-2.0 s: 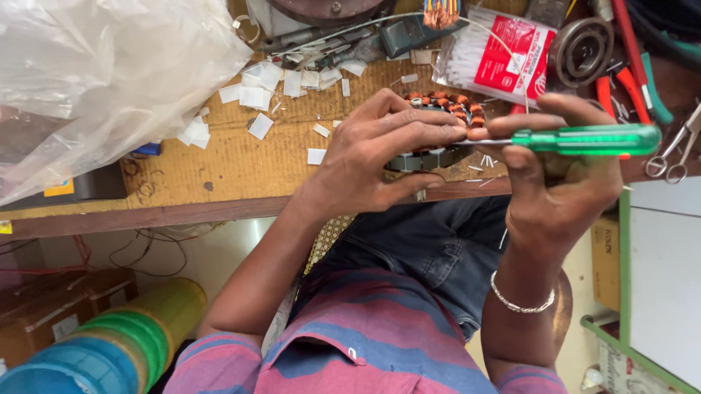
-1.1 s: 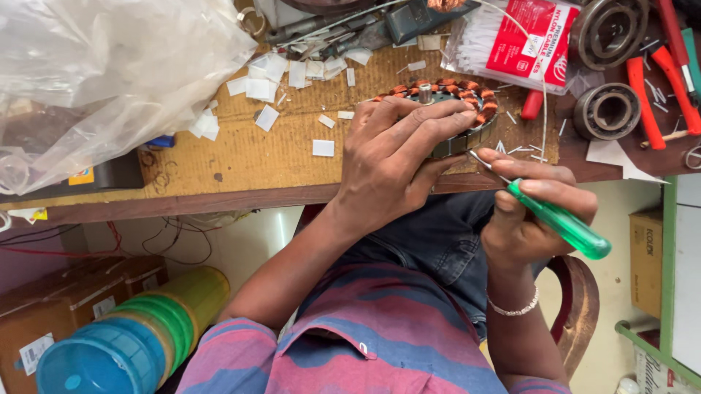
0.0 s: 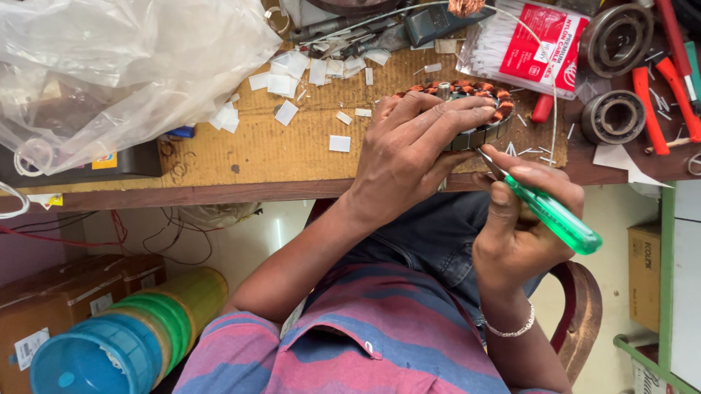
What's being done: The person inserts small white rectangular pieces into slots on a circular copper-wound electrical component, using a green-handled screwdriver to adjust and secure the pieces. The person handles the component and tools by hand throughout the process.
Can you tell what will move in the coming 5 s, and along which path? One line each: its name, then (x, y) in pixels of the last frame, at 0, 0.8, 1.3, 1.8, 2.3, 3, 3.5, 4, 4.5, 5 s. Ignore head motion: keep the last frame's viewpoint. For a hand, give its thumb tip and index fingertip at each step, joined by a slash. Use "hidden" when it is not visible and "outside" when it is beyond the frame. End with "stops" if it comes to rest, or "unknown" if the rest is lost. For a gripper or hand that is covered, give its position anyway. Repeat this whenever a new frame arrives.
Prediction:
green-handled screwdriver: (542, 205) (583, 187) (647, 126) (573, 64) outside (486, 3) outside (517, 1) (529, 1) (617, 214)
circular copper-wound stator: (456, 115) (459, 111) (473, 102) (477, 96) (475, 106) (465, 103) (474, 107) (472, 104) (467, 121) (469, 123)
left hand: (473, 157)/(488, 108) (469, 156)/(481, 105) (470, 158)/(489, 91) (477, 146)/(501, 88) (465, 145)/(466, 111) (455, 154)/(472, 120) (470, 156)/(475, 116) (468, 155)/(476, 118) (452, 164)/(456, 112) (453, 162)/(460, 119)
right hand: (501, 180)/(525, 172) (548, 180)/(567, 160) (640, 132)/(634, 117) outside outside (526, 10)/outside outside (556, 7)/outside outside (575, 205)/(602, 180)

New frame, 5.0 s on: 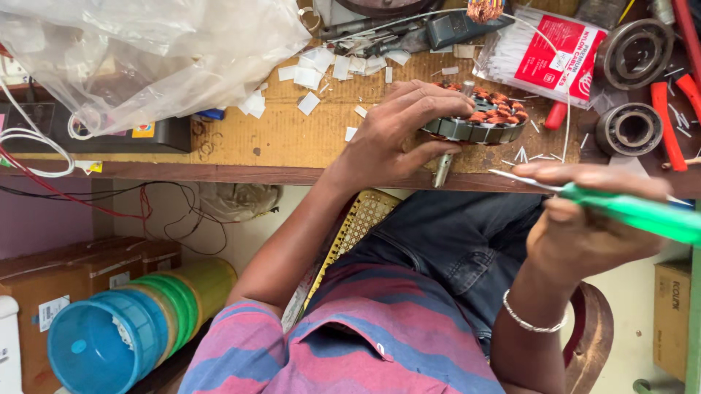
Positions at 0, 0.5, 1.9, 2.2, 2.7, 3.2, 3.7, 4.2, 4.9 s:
green-handled screwdriver: (608, 205) (570, 187) (575, 202) (564, 199) (572, 188) (552, 186) (524, 217) (553, 208) (565, 217)
circular copper-wound stator: (471, 114) (475, 113) (483, 118) (485, 113) (470, 112) (482, 116) (490, 118) stops
left hand: (453, 152)/(462, 108) (472, 153)/(477, 106) (483, 155)/(509, 108) (483, 154)/(504, 107) (446, 141)/(459, 99) (469, 153)/(490, 103) (484, 158)/(504, 111) (491, 154)/(507, 110) (483, 157)/(502, 110)
right hand: (567, 194)/(596, 173) (523, 172)/(566, 156) (527, 174)/(556, 164) (518, 169)/(542, 164) (532, 180)/(563, 159) (505, 164)/(532, 155) (486, 171)/(511, 166) (505, 175)/(528, 167) (521, 187)/(548, 177)

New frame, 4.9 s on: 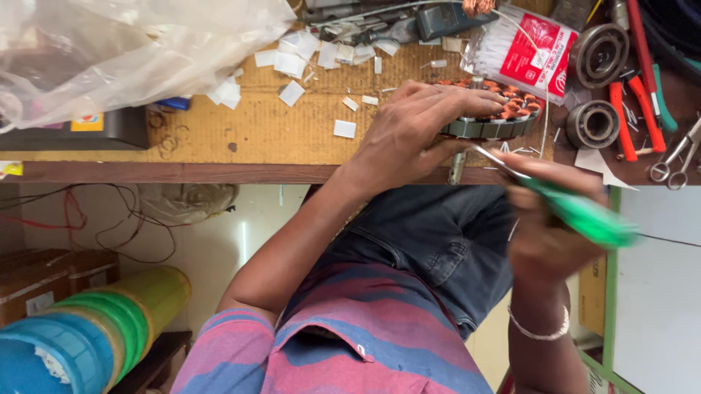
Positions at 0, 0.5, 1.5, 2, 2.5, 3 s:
green-handled screwdriver: (564, 205) (661, 210) (583, 204) (555, 186) outside outside
circular copper-wound stator: (484, 109) (438, 103) (449, 105) (442, 101) (438, 100) (438, 105)
left hand: (475, 147)/(499, 100) (444, 136)/(474, 89) (452, 127)/(491, 87) (436, 131)/(481, 86) (406, 127)/(468, 80) (429, 146)/(459, 92)
right hand: (521, 176)/(545, 166) (649, 225)/(647, 203) (552, 193)/(572, 173) (520, 160)/(542, 151) (622, 17)/(618, 4) (457, 139)/(459, 65)

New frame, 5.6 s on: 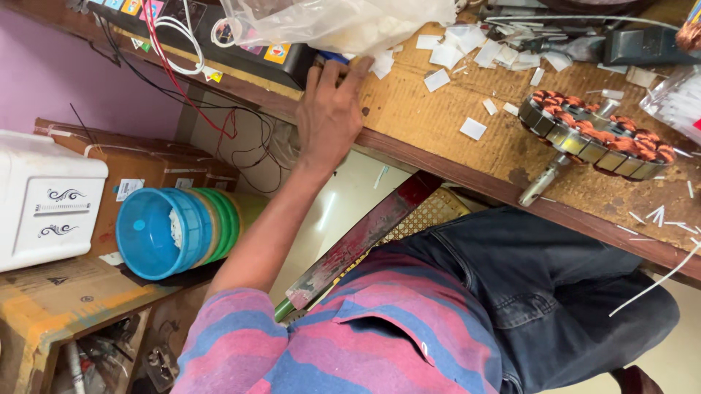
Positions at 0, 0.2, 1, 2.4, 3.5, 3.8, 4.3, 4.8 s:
left hand: (355, 87)/(367, 60) (354, 98)/(354, 70) (529, 77)/(566, 55) (577, 17)/(604, 14) outside outside (519, 13)/(529, 8) outside

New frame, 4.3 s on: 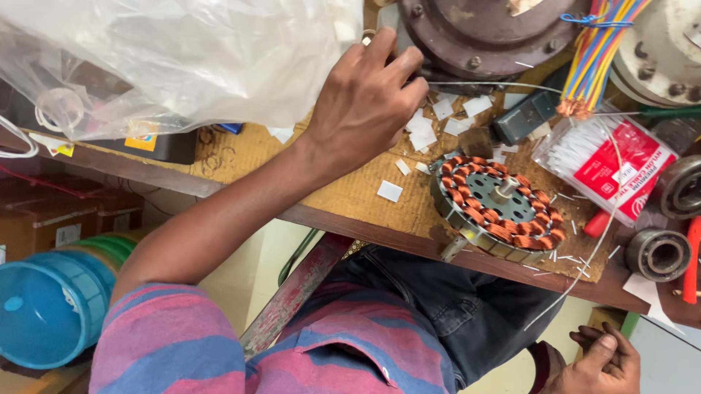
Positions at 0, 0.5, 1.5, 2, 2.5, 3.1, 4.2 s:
circular copper-wound stator: (498, 206) (498, 206) (498, 206) (498, 206) (498, 206) (498, 206) (515, 201)
small white rectangular piece: hidden (422, 85) (457, 314) (471, 327) (475, 294) (496, 322) (562, 302)
left hand: (400, 87)/(407, 84) (416, 95)/(410, 82) (448, 319)/(450, 306) (460, 334)/(472, 340) (469, 301)/(472, 296) (477, 326)/(495, 327) (518, 254)/(624, 190)
right hand: (609, 341)/(603, 335) (613, 362)/(607, 352) (458, 313)/(466, 307) (466, 319)/(478, 324) (478, 290)/(491, 296) (496, 328)/(520, 299) (573, 300)/(596, 296)

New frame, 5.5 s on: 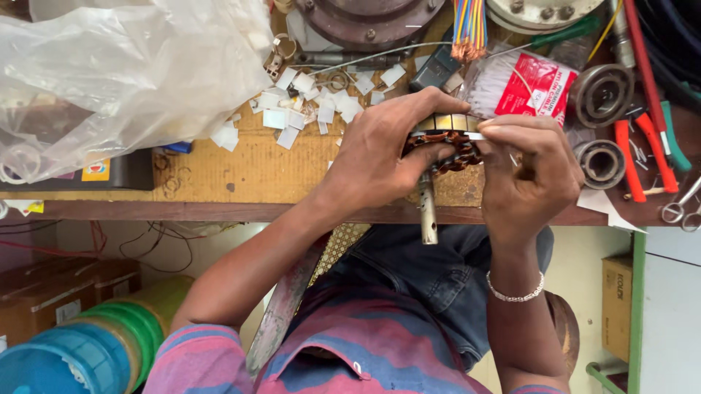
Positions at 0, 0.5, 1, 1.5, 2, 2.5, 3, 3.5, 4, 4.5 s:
circular copper-wound stator: (444, 139) (438, 147) (438, 156) (447, 154) (457, 158) (455, 160) (458, 154) (455, 153) (467, 149) (468, 148)
small white rectangular piece: (474, 136) (453, 153) (460, 164) (463, 166) (461, 172) (457, 174) (459, 167) (459, 165) (467, 163) (467, 161)
left hand: (449, 151)/(460, 106) (445, 166)/(456, 119) (447, 162)/(457, 110) (444, 174)/(450, 135) (451, 179)/(456, 139) (446, 177)/(449, 144) (437, 175)/(440, 143) (435, 170)/(433, 146) (435, 171)/(441, 144) (442, 182)/(445, 142)
right hand: (480, 128)/(498, 130) (470, 148)/(474, 144) (470, 161)/(481, 147) (477, 157)/(485, 160) (474, 171)/(480, 168) (467, 179)/(466, 174) (462, 167)/(466, 166) (462, 162)/(460, 168) (469, 163)/(468, 168) (475, 166)/(470, 165)

